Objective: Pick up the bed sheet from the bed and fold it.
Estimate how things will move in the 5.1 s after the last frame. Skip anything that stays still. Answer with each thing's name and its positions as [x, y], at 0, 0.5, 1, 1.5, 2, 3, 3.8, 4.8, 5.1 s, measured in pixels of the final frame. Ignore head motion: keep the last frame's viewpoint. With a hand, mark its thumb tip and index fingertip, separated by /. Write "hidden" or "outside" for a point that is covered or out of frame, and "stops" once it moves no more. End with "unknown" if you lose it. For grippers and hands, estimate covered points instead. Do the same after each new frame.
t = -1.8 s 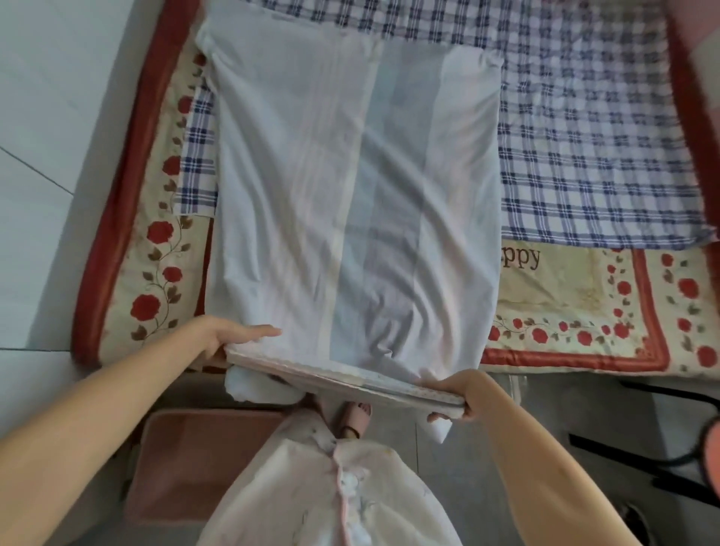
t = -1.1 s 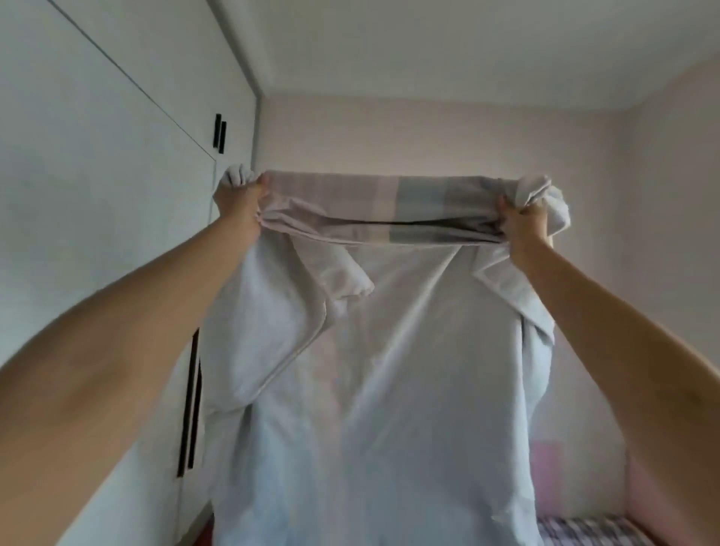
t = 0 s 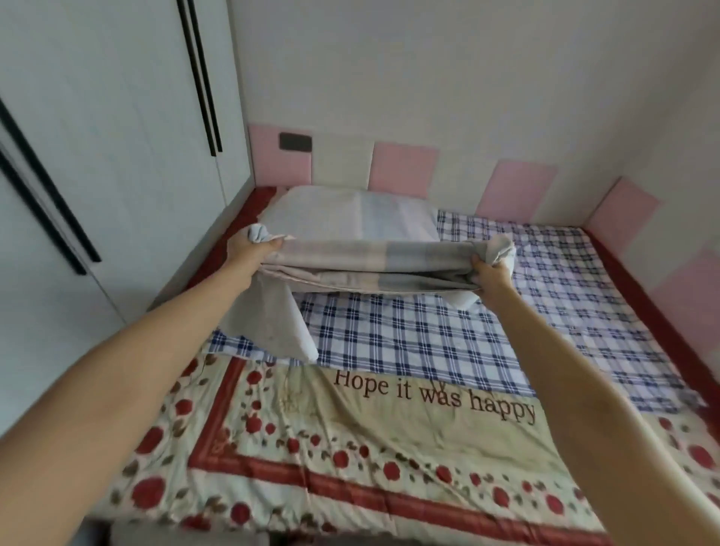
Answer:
pale striped bed sheet: [360, 242] [341, 317] [349, 343] [344, 358] [316, 333] [336, 336] [416, 386] [281, 373] [265, 386]
left hand: [284, 238]/[258, 239] [240, 438]/[238, 427] [225, 519]/[223, 501] [245, 544]/[201, 538] [389, 467]/[370, 455] [474, 507]/[478, 492] outside [204, 482]/[174, 486] [232, 487]/[229, 467]
right hand: [470, 255]/[472, 261] [448, 428]/[450, 442] [486, 510]/[493, 523] [495, 540]/[494, 525] [391, 539]/[374, 515] [453, 411]/[459, 431] [593, 533]/[587, 525] [234, 458]/[216, 441] [225, 447]/[209, 455]

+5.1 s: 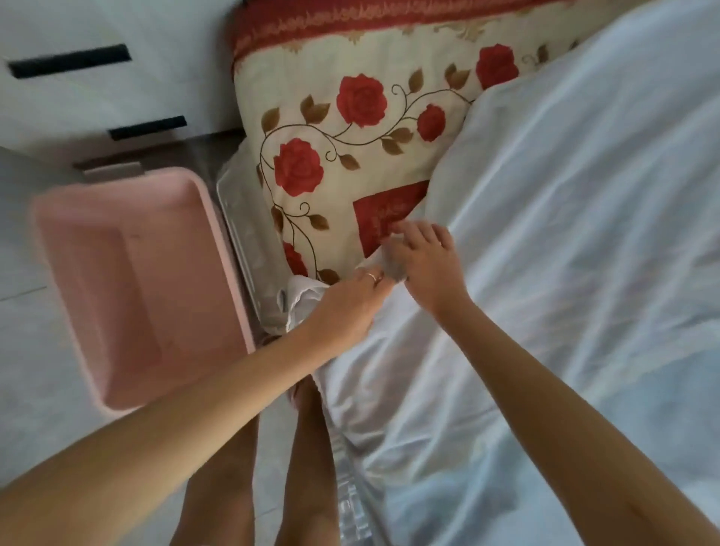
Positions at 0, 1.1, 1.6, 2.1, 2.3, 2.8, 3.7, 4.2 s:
pale striped bed sheet: [574, 293] [611, 301] [575, 266] [532, 274] [565, 296] [593, 312] [473, 226] [451, 208]
left hand: [363, 307]/[386, 282] [372, 294]/[383, 284] [341, 257]/[360, 234] [333, 251]/[344, 229] [370, 332]/[397, 304] [360, 276]/[369, 235] [206, 209]/[206, 203] [139, 148]/[146, 144]
right hand: [411, 256]/[387, 233] [494, 227]/[487, 216] [427, 179]/[442, 172] [383, 204]/[369, 186] [439, 223]/[438, 225] [438, 273]/[430, 269] [372, 65]/[359, 74] [338, 4]/outside

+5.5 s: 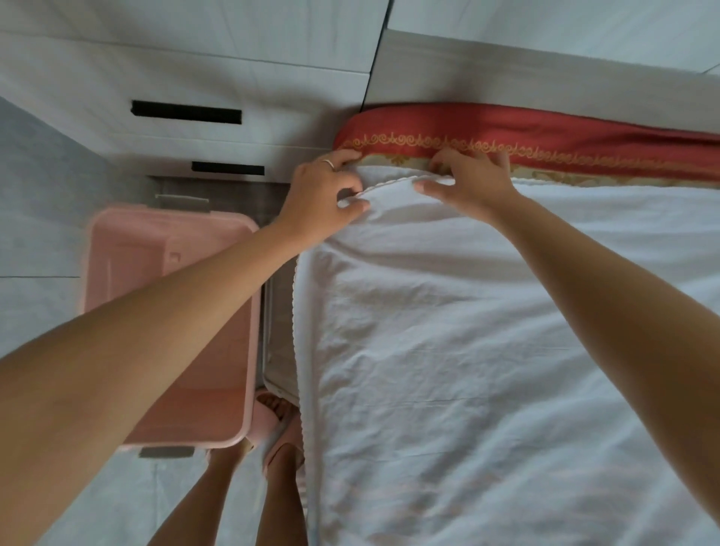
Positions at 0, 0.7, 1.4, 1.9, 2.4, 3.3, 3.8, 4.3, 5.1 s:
pale striped bed sheet: [518, 371] [519, 364] [506, 417] [506, 417] [506, 417] [506, 417] outside outside outside
left hand: [369, 201]/[358, 199] [374, 181]/[380, 149] [412, 323]/[436, 281] [405, 388]/[420, 339] outside outside outside outside outside
right hand: [416, 177]/[433, 168] [446, 202]/[486, 169] [326, 534]/[308, 489] outside outside outside outside outside outside

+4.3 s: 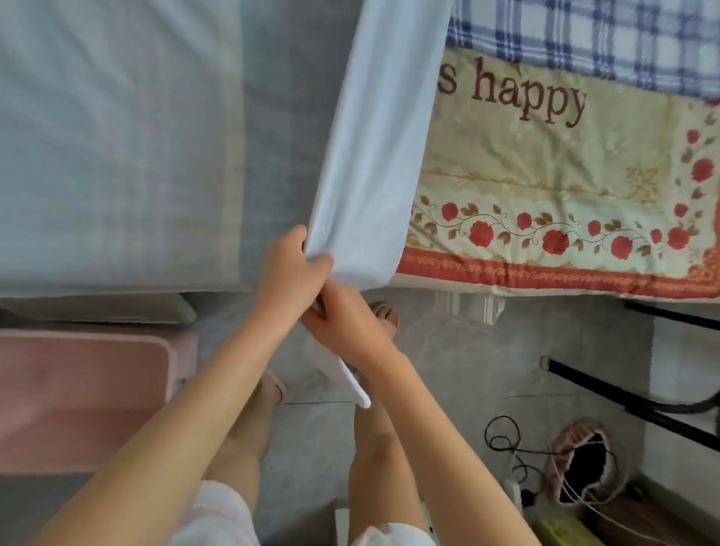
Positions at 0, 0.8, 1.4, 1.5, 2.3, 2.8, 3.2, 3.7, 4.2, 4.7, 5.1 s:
pale striped bed sheet: [225, 129] outside outside outside outside outside outside outside outside outside outside
left hand: [328, 253]/[317, 250] outside outside outside outside outside outside outside outside outside outside
right hand: [308, 305]/[314, 305] outside/[0, 81] outside outside outside outside outside outside outside outside outside

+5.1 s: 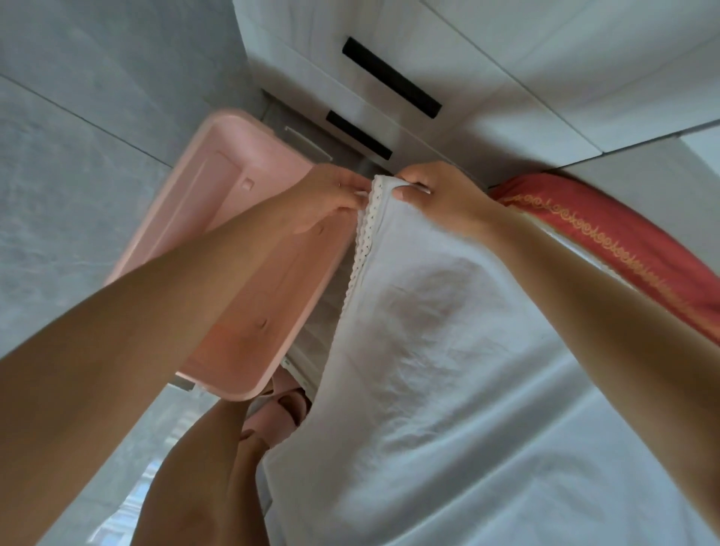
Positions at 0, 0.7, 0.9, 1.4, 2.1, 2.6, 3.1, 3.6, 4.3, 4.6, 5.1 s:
pale striped bed sheet: [484, 394] [468, 388] [480, 394] [471, 406] [463, 414] [517, 442] [622, 527] outside [593, 467] [570, 452] [597, 461]
left hand: [369, 206]/[378, 192] [374, 188]/[383, 196] [386, 241]/[366, 225] [350, 289]/[333, 309] [263, 349]/[266, 355] [264, 347]/[264, 356] [402, 466]/[414, 423] [560, 320]/[588, 292] [589, 254]/[567, 251] [572, 245]/[560, 242] [524, 221]/[527, 218]
right hand: [396, 188]/[399, 199] [388, 167]/[399, 182] [390, 168]/[398, 183] [403, 155]/[397, 154] [405, 145]/[408, 141] [366, 341]/[370, 302] outside/[508, 521] [685, 467]/[708, 439] outside/[716, 366] [719, 361]/[704, 358] [541, 324]/[584, 286]

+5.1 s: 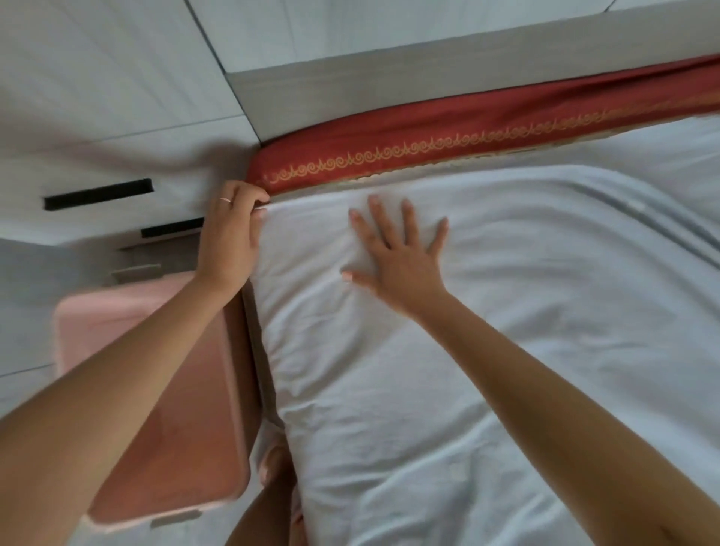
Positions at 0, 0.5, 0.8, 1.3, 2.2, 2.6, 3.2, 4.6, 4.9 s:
pale striped bed sheet: [506, 338] [519, 349] [519, 349] [519, 349] [515, 339] [561, 318] stops
left hand: [255, 208]/[259, 202] [300, 227]/[272, 186] [296, 213]/[266, 173] outside/[407, 494] outside outside/[390, 539] [650, 376]/[593, 267] [658, 331]/[589, 226] [655, 327]/[593, 226]
right hand: [341, 270]/[357, 208] [335, 229]/[363, 173] [350, 400]/[337, 353] [447, 474]/[444, 414] [476, 539]/[449, 497] outside/[538, 544] [701, 320]/outside outside outside

